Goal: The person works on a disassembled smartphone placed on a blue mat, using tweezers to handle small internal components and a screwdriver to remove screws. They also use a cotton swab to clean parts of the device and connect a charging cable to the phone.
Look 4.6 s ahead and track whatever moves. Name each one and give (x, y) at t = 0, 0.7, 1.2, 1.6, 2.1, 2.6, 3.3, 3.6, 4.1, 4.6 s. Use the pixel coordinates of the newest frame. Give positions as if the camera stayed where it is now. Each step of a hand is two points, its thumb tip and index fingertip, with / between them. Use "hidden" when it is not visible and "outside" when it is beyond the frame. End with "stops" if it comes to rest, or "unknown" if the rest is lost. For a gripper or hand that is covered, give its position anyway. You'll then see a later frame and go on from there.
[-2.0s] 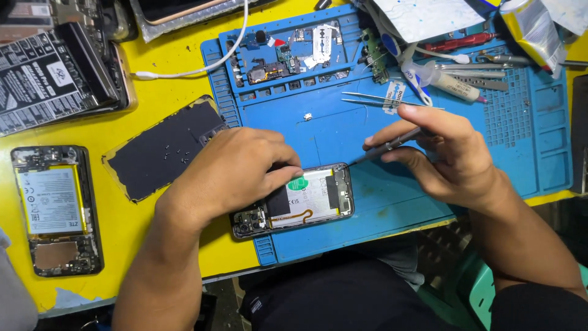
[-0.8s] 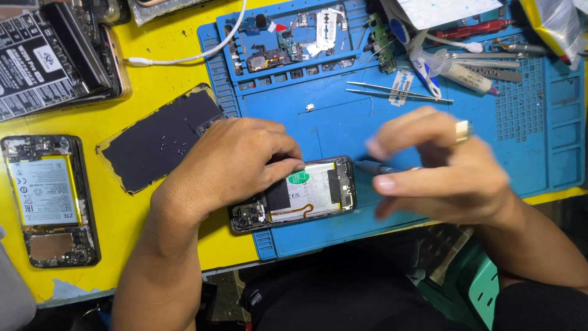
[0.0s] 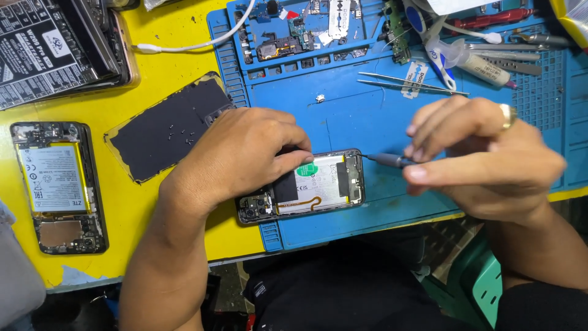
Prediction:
silver precision screwdriver: (404, 163) (400, 165) (421, 175) (417, 173) (402, 182) (404, 188) (405, 192) (405, 185) (416, 201) (413, 201)
right hand: (411, 172)/(411, 171) (395, 181)/(409, 170) (437, 178)/(463, 144) (436, 175)/(461, 143) (427, 195)/(415, 182) (414, 209)/(419, 204) (417, 211)/(413, 212) (435, 196)/(436, 178) (428, 204)/(453, 187) (432, 206)/(445, 190)

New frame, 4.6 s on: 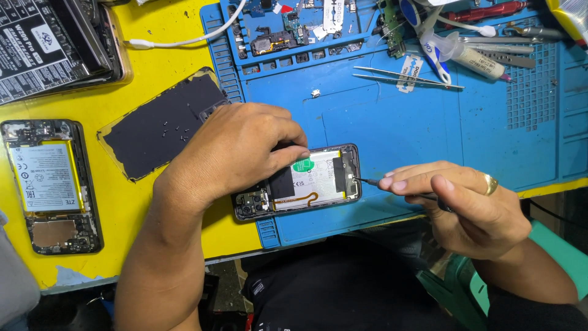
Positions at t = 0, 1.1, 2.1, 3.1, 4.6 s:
silver precision screwdriver: (409, 192) (387, 188) (394, 194) (407, 215) (388, 219)
right hand: (427, 197)/(440, 180) (419, 209)/(412, 196) (423, 201)/(426, 199) (418, 213)/(447, 210) (371, 263)/(388, 236)

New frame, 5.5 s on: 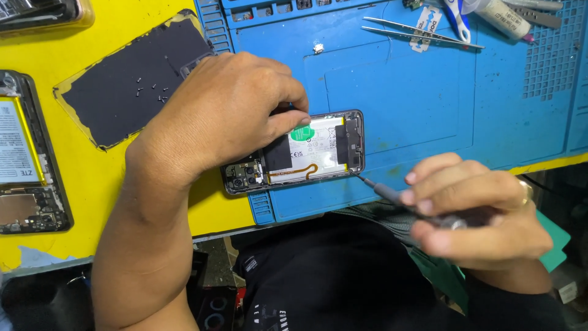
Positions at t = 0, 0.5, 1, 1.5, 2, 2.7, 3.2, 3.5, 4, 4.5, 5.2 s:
silver precision screwdriver: (406, 200) (425, 190) (409, 199) (407, 194) (410, 197) (415, 191) (448, 165) (457, 153) (498, 111) (454, 84) (465, 117)
left hand: (306, 118)/(297, 118) (304, 118)/(296, 118) (305, 118)/(297, 118) (306, 119)/(297, 117) (306, 118)/(297, 118) (306, 115)/(296, 118) (356, 171)/(359, 159) (354, 161)/(357, 160) (369, 161)/(383, 158) (167, 74)/(169, 52) (373, 119)/(367, 118)
right hand: (413, 228)/(439, 230) (433, 188)/(491, 181) (388, 220)/(433, 218) (435, 222)/(425, 215) (408, 238)/(423, 230) (409, 208)/(431, 209) (480, 168)/(557, 137) (492, 156)/outside (557, 96)/outside (496, 70)/(489, 56) (511, 117)/outside

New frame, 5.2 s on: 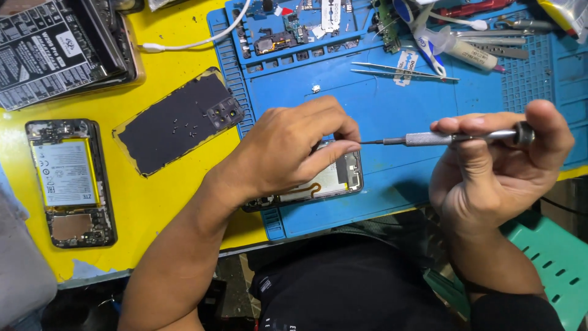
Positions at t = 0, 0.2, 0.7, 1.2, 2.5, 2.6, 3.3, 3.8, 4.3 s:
silver precision screwdriver: (441, 139) (507, 117) hidden hidden (427, 136) stops
metal tweezers: (404, 73) (404, 73) (399, 69) (407, 61) (406, 160) stops
opened smartphone with green battery sticker: (303, 181) (303, 181) (303, 181) (304, 175) (307, 173) (307, 172) (300, 172) stops
left hand: (354, 143)/(350, 143) (340, 124)/(336, 123) (327, 125)/(320, 109) (337, 158)/(330, 150) (342, 174)/(325, 175) (343, 175)/(327, 175) (360, 175)/(347, 169) (360, 174)/(360, 167) (350, 167)/(354, 159)
right hand: (474, 138)/(539, 107) (560, 119)/(566, 108) (410, 80)/(397, 66) (410, 70)/(395, 39) (390, 168)/(373, 159) (389, 167)/(372, 160) (397, 185)/(374, 164) (395, 176)/(374, 161) (391, 174)/(373, 160)

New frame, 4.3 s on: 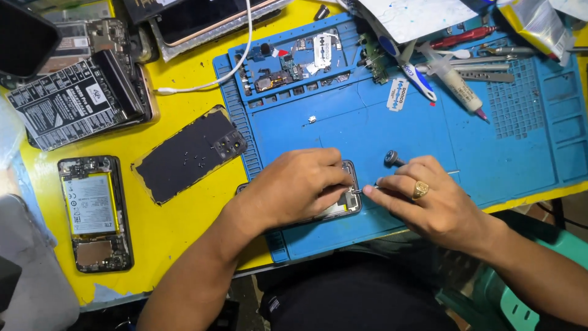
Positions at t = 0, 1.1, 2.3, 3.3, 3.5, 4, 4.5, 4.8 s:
silver precision screwdriver: (406, 165) (423, 179) (409, 106) stops
metal tweezers: (400, 183) (493, 172) (436, 179) (397, 165) (393, 160) (390, 145) (389, 147) (378, 166)
left hand: (346, 193)/(350, 185) (356, 193)/(351, 204) (224, 157)/(220, 148) (353, 190)/(349, 183) (356, 179)/(348, 178) (340, 170)/(325, 171) (351, 169)/(348, 165) (336, 167)/(327, 168)
right hand: (385, 200)/(366, 187) (415, 185)/(419, 155) (416, 173)/(396, 159) (388, 181)/(376, 170) (377, 181)/(368, 169) (378, 169)/(367, 156) (376, 170)/(366, 157) (381, 185)/(372, 169)

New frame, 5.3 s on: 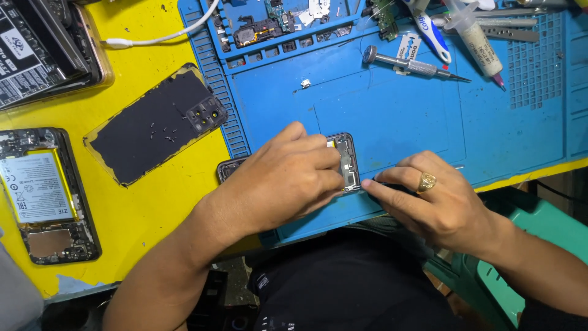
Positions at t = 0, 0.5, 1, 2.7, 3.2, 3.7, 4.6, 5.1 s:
metal tweezers: (390, 182) (393, 182) (403, 103) (399, 102) stops
opened smartphone with green battery sticker: (290, 172) (291, 171) (292, 178) (292, 178) (292, 178) (292, 178) (292, 96) (228, 16)
left hand: (347, 189)/(324, 194) (353, 196)/(336, 189) (202, 132)/(197, 122) (173, 120)/(126, 143) (121, 95)/(96, 127) (234, 148)/(195, 143) (289, 146)/(271, 111) (188, 9)/(235, 15)
right hand: (380, 194)/(367, 181) (379, 193)/(368, 178) (387, 108)/(383, 97) unknown

